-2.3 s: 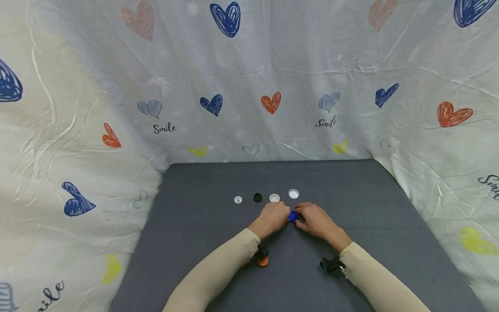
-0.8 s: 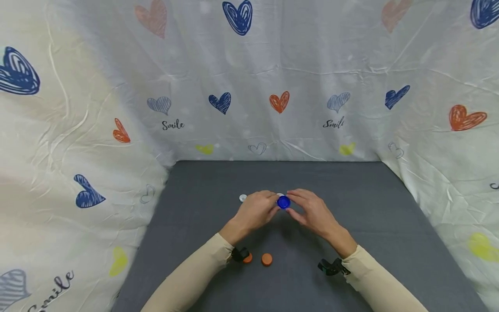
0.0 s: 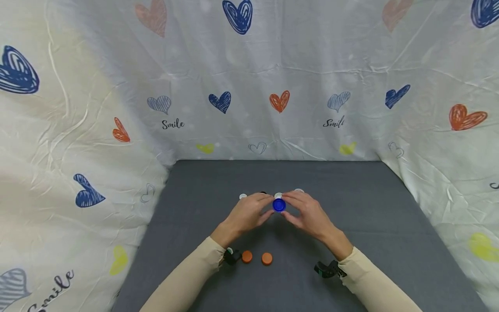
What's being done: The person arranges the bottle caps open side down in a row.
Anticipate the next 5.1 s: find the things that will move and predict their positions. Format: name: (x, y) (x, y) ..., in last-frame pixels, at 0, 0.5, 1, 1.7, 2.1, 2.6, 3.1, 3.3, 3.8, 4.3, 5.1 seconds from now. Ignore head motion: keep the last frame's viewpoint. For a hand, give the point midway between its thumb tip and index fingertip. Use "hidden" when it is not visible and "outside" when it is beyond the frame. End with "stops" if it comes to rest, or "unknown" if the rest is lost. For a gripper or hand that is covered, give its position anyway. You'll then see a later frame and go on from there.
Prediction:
blue bottle cap: (279, 205) (279, 204) (279, 203) (274, 203) (277, 206) (278, 206) (285, 225) (290, 235) (292, 252) (291, 258) (290, 258)
left hand: (274, 207) (272, 205) (273, 205) (269, 205) (271, 208) (274, 207) (282, 226) (286, 236) (286, 254) (284, 258) (283, 232)
right hand: (280, 207) (279, 205) (280, 204) (279, 205) (278, 208) (280, 208) (286, 227) (290, 237) (292, 254) (290, 259) (298, 235)

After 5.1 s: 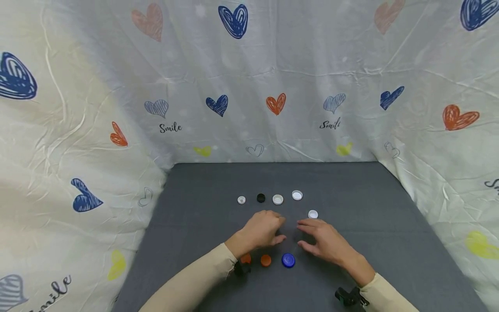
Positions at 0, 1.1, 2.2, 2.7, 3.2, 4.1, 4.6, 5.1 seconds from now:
plain white bottle cap: (313, 214) (313, 214) (313, 214) (314, 214) (313, 214) (302, 207) (292, 205) (282, 206)
left hand: (282, 233) (305, 212) (308, 215) (307, 214) (306, 215) (297, 208) (289, 206) (279, 208)
right hand: (296, 236) (315, 210) (317, 213) (315, 215) (314, 215) (302, 208) (292, 206) (283, 208)

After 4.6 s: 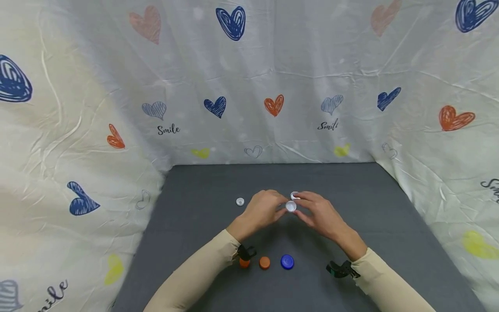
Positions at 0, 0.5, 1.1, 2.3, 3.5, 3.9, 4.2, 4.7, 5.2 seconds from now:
plain white bottle cap: (291, 206) (281, 208) (278, 208) (276, 209) (299, 230) (307, 246) (307, 250) stops
left hand: (287, 207) (277, 209) (272, 210) (271, 210) (295, 230) (303, 245) (301, 250) (302, 251) (291, 241)
right hand: (291, 207) (281, 209) (278, 210) (278, 210) (300, 232) (307, 247) (307, 251) (308, 251) (304, 242)

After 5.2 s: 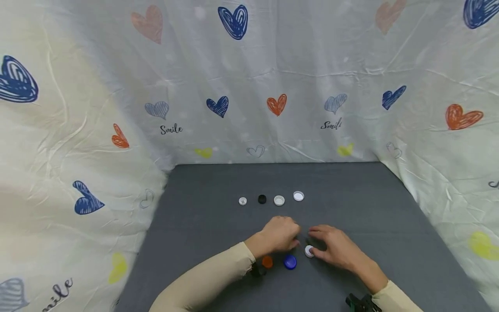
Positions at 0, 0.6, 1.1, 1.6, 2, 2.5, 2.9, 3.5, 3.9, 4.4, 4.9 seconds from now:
left hand: (294, 241) (269, 215) (246, 204) (237, 199) (236, 198) (237, 200) (236, 204) (237, 202) (239, 199) (243, 198) (246, 204)
right hand: (307, 242) (288, 216) (268, 206) (252, 197) (248, 197) (244, 201) (246, 205) (243, 202) (244, 199) (248, 198) (251, 204)

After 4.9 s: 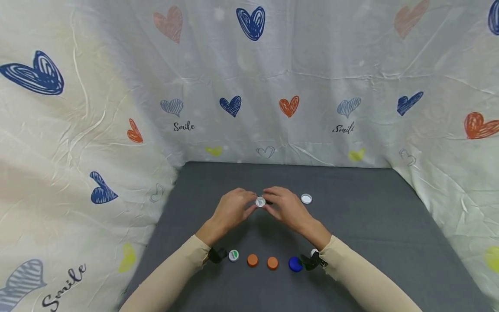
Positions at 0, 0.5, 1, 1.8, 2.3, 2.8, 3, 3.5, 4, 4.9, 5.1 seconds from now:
small white bottle cap with gray marking: (260, 202) (264, 208) (267, 208) (266, 209) (260, 208) (241, 221) (237, 228) (236, 236) stops
left hand: (255, 203) (259, 209) (261, 209) (262, 212) (257, 210) (238, 223) (234, 230) (231, 238) (233, 225) (260, 196) (263, 196)
right hand: (260, 204) (264, 209) (266, 208) (266, 211) (261, 210) (241, 223) (237, 230) (236, 237) (244, 225) (274, 197) (274, 197)

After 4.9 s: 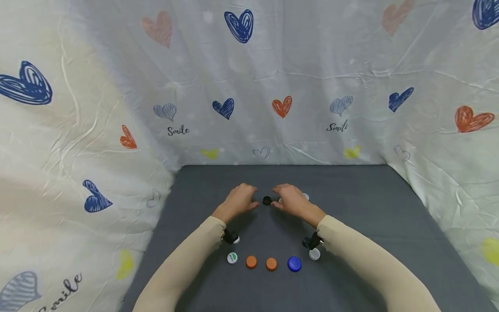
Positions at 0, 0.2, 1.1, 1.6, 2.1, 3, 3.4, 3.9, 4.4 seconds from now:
left hand: (257, 197) (260, 197) (261, 203) (263, 202) (263, 195) (265, 205) stops

